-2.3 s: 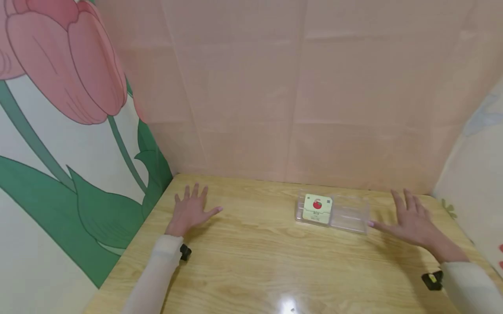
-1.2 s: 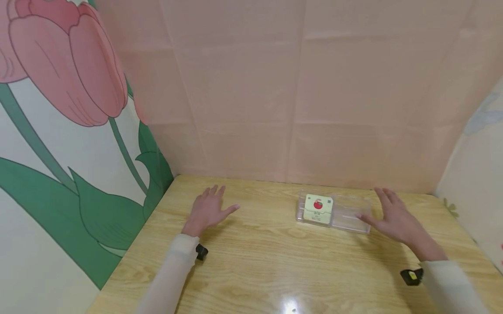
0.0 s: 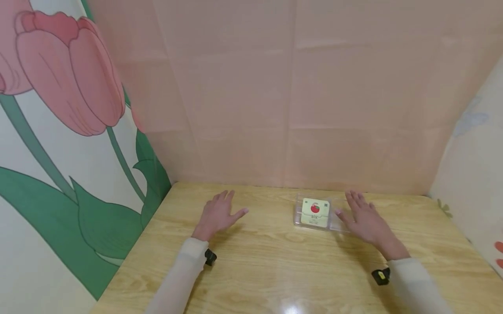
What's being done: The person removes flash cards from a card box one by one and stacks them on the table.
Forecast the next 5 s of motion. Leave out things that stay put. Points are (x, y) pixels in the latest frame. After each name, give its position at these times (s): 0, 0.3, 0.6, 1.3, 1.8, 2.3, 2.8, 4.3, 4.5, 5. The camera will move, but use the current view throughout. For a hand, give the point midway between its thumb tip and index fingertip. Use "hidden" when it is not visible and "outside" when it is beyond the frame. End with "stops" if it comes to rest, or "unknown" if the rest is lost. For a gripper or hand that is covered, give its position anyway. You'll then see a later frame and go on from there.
left hand: (249, 200) (251, 199) (251, 199) (258, 198) (264, 196) (270, 195) (276, 196) (297, 196) (301, 198) (309, 202)

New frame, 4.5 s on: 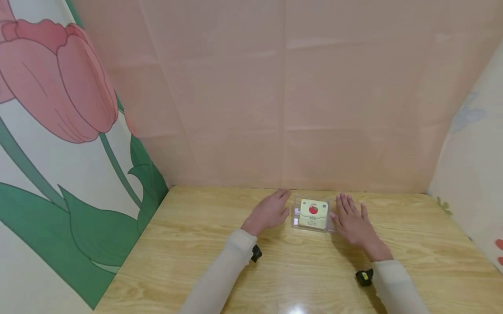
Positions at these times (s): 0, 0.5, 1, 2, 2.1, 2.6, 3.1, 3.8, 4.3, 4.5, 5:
left hand: (299, 199) (307, 203) (313, 204) (316, 202) stops

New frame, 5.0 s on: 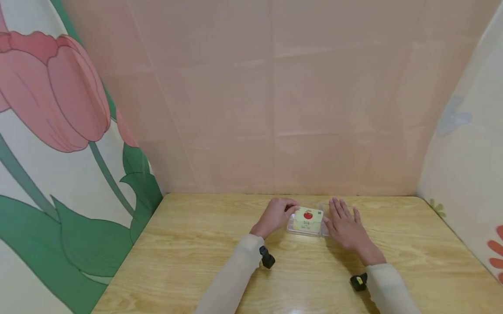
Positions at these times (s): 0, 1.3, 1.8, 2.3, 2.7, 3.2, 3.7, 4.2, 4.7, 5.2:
flash card with red apple six: (307, 220) (301, 209) (298, 201) (288, 202) (279, 203) (270, 208) (267, 213) (265, 219) (263, 226) (264, 228)
left hand: (309, 208) (301, 199) (295, 193) (285, 193) (276, 195) (268, 199) (264, 204) (263, 209) (262, 217) (262, 219)

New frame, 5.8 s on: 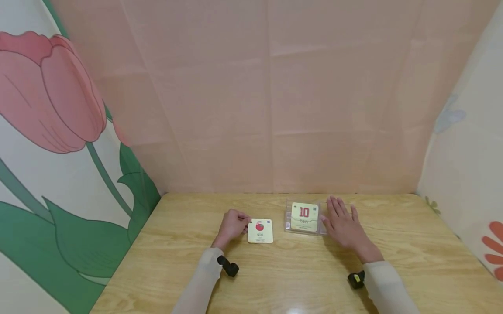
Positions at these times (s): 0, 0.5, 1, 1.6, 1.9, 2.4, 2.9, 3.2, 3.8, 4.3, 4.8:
left hand: (259, 220) (260, 220) (258, 218) (262, 212) (267, 210) (275, 203) (284, 202) (290, 201) (299, 204) (302, 203) (303, 203)

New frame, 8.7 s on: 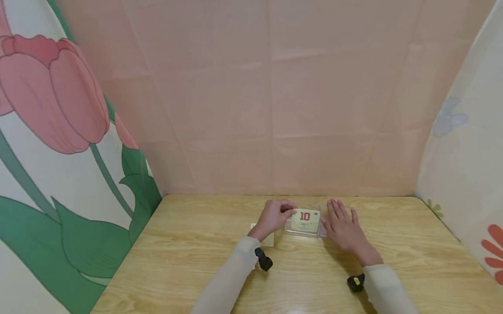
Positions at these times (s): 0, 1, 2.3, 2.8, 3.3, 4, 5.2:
flash card with red 10: (305, 221) (305, 216) (292, 208) (287, 208) (279, 212) (270, 216) (262, 229)
left hand: (307, 210) (306, 205) (291, 200) (284, 200) (277, 204) (268, 207) (262, 219)

